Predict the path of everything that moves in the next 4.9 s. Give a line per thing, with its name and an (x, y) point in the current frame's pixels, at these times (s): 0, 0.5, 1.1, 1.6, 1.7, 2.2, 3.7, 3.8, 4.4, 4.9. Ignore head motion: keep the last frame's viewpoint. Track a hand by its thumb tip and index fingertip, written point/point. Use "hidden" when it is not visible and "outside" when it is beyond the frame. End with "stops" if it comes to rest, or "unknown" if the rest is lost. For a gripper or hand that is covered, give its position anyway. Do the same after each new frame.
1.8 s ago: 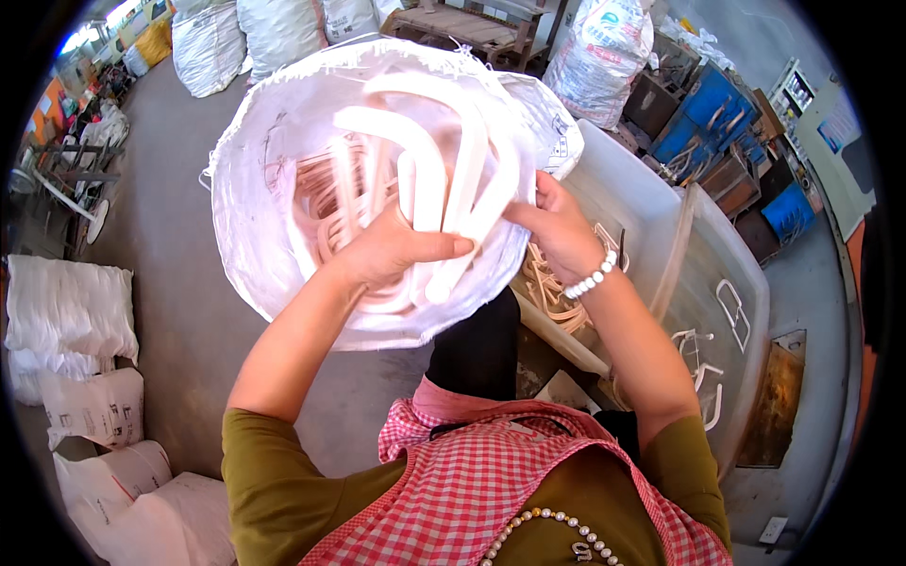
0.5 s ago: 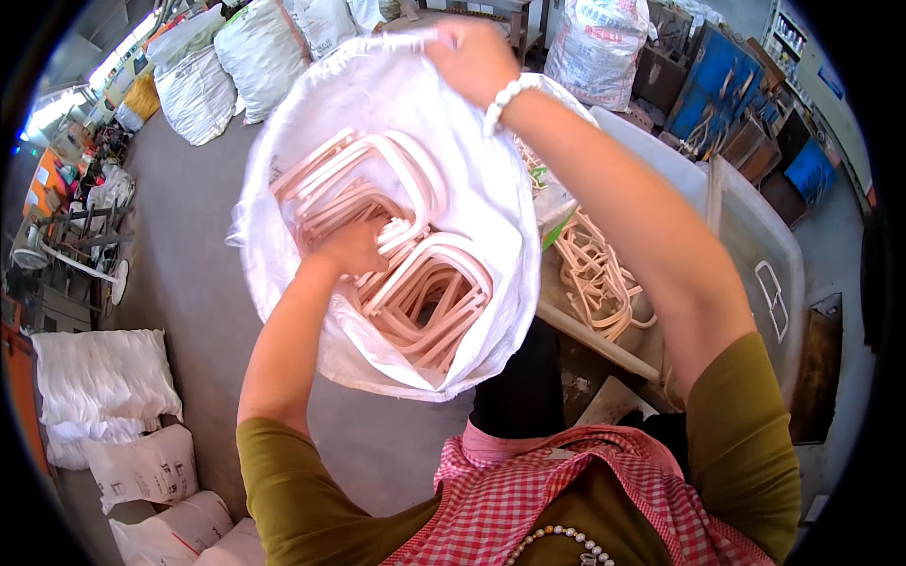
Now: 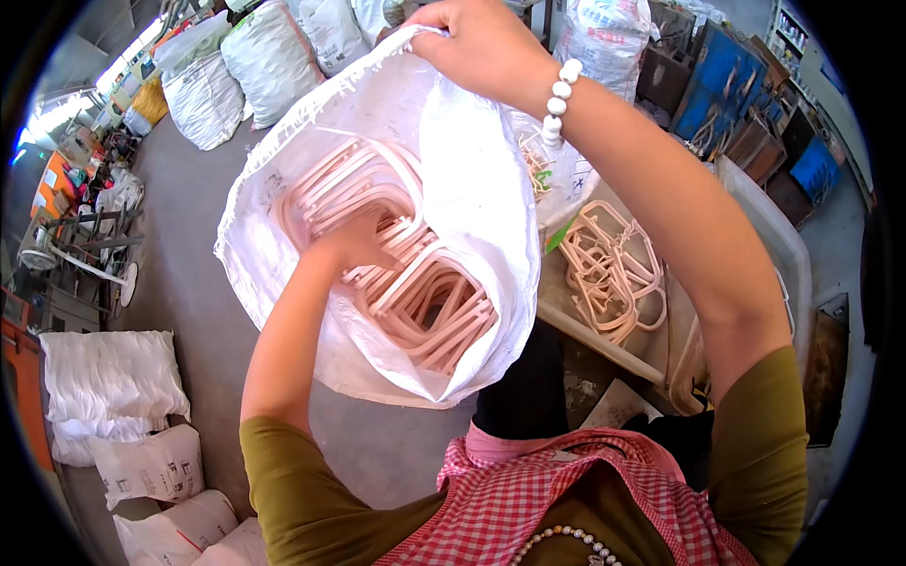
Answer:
large white woven sack: (385, 226) (389, 230) (389, 238) (399, 225) (403, 224) (411, 241) (366, 266) stops
bunch of pale pink plastic handles: (361, 187) (367, 199) (371, 199) (367, 204) (367, 206) (402, 220) (402, 220) (402, 220) hidden hidden
bunch of pale pink plastic handles: hidden hidden hidden hidden hidden hidden hidden hidden (636, 281) (612, 288)
left hand: (395, 249)/(390, 213) (365, 193)/(348, 159) (362, 191)/(348, 166) (415, 188)/(375, 155) (409, 186)/(369, 159) (359, 223)/(332, 198) (220, 89)/(185, 48) (315, 97)/(254, 32) (621, 251)/(612, 243) (619, 215)/(610, 216)
right hand: (423, 36)/(420, 39) (419, 39)/(408, 48) (427, 98)/(417, 94) (492, 155)/(510, 116) (500, 144)/(498, 135) (556, 193)/(563, 144) (595, 188)/(619, 118) (611, 223)/(654, 129) (639, 322)/(641, 319) (567, 338)/(576, 319)

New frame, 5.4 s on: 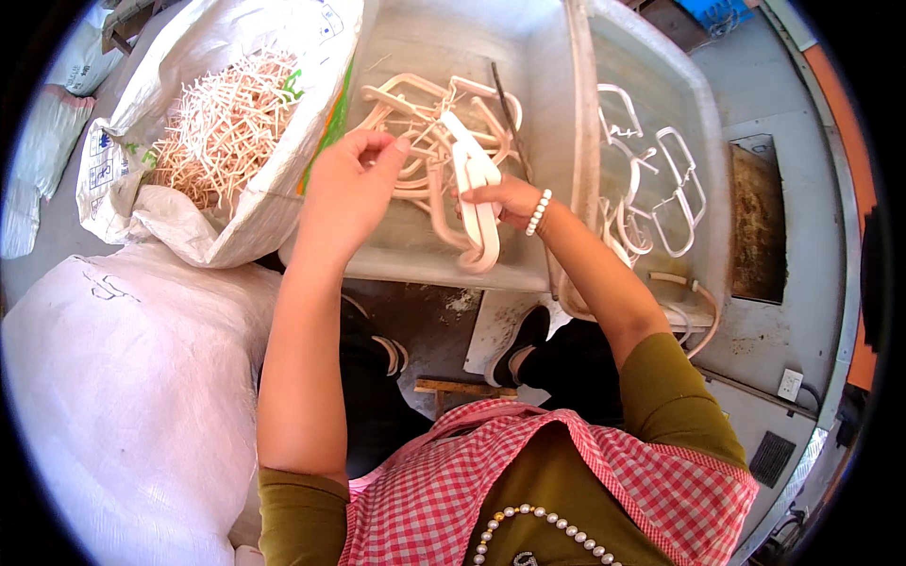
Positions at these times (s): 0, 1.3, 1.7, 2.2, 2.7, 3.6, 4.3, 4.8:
bunch of pale pink plastic handles: (467, 191) (506, 220) (451, 178) (402, 165) (503, 177) (505, 221) (551, 225) (562, 270)
left hand: (407, 143)/(395, 149) (387, 118)/(401, 113) (301, 111)/(323, 101) (247, 134)/(286, 107) (379, 135)/(405, 124) (490, 182)/(492, 176) (516, 209)/(514, 206) (462, 274)/(477, 257)
right hand: (465, 200)/(455, 194) (563, 177)/(545, 181) (550, 165)/(545, 169) (574, 129)/(580, 133) (601, 89)/(566, 97) (563, 121)/(531, 143) (474, 283)/(469, 262) (565, 190)/(564, 137)

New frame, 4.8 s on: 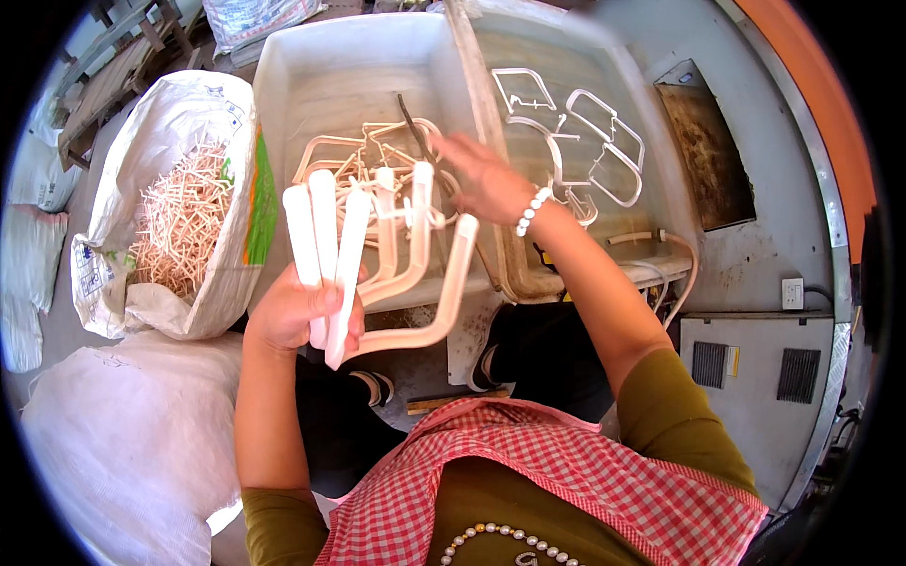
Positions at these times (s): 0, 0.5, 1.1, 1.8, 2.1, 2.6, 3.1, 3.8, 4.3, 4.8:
bunch of pale pink plastic handles: (365, 262) (332, 251) (338, 232) (383, 233) (379, 234) (374, 258) (385, 242) (380, 244) (336, 198) (389, 228)
thin pale pink plastic sprues: hidden hidden hidden hidden (402, 192) (406, 206) (458, 141) (449, 147) (466, 189) (462, 145)
left hand: (336, 291)/(361, 274) (256, 286)/(293, 257) (366, 232)/(373, 219) (419, 245)/(412, 217) (438, 295)/(427, 263) (453, 293)/(437, 273) (426, 264)/(427, 257) (397, 259)/(405, 248) (387, 248)/(374, 231) (404, 249)/(408, 235)
right hand: (456, 190)/(435, 144) (438, 242)/(421, 272) (484, 129)/(481, 141) (419, 160)/(377, 198) (425, 146)/(394, 173) (417, 166)/(399, 167) (460, 123)/(429, 122) (439, 138)/(437, 119) (464, 171)/(447, 186) (474, 185)/(455, 122)

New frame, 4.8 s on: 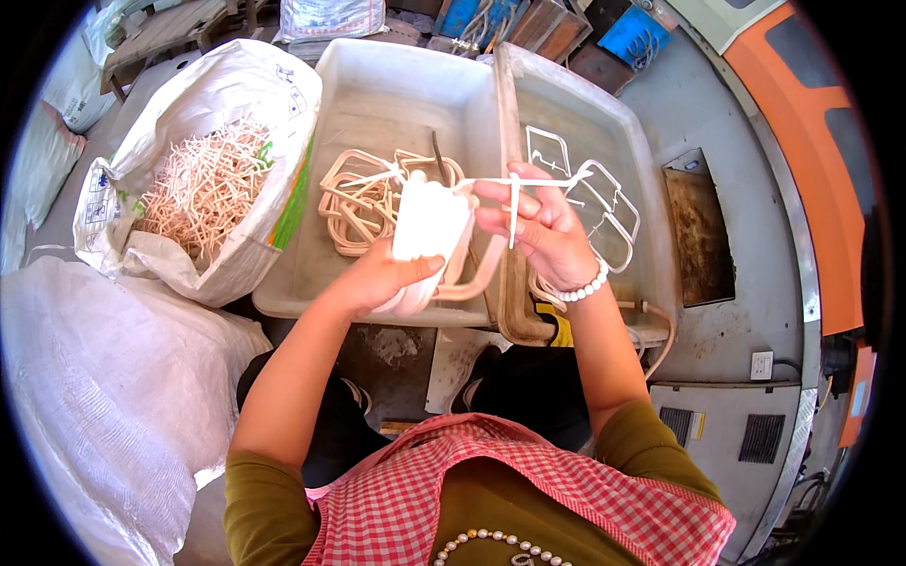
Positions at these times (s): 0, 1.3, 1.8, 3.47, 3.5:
bunch of pale pink plastic handles: (429, 241) (397, 229) (401, 236) (408, 257) (410, 262)
thin pale pink plastic sprues: (517, 184) (509, 196) (521, 203) (512, 179) (495, 181)
left hand: (441, 261)/(441, 252) (425, 258)/(416, 248) (425, 293)/(421, 279) (433, 305)/(426, 285) (430, 309)/(423, 290)
right hand: (520, 218)/(514, 165) (491, 198)/(493, 201) (502, 198)/(505, 217) (483, 180)/(483, 189) (461, 199)/(466, 204)

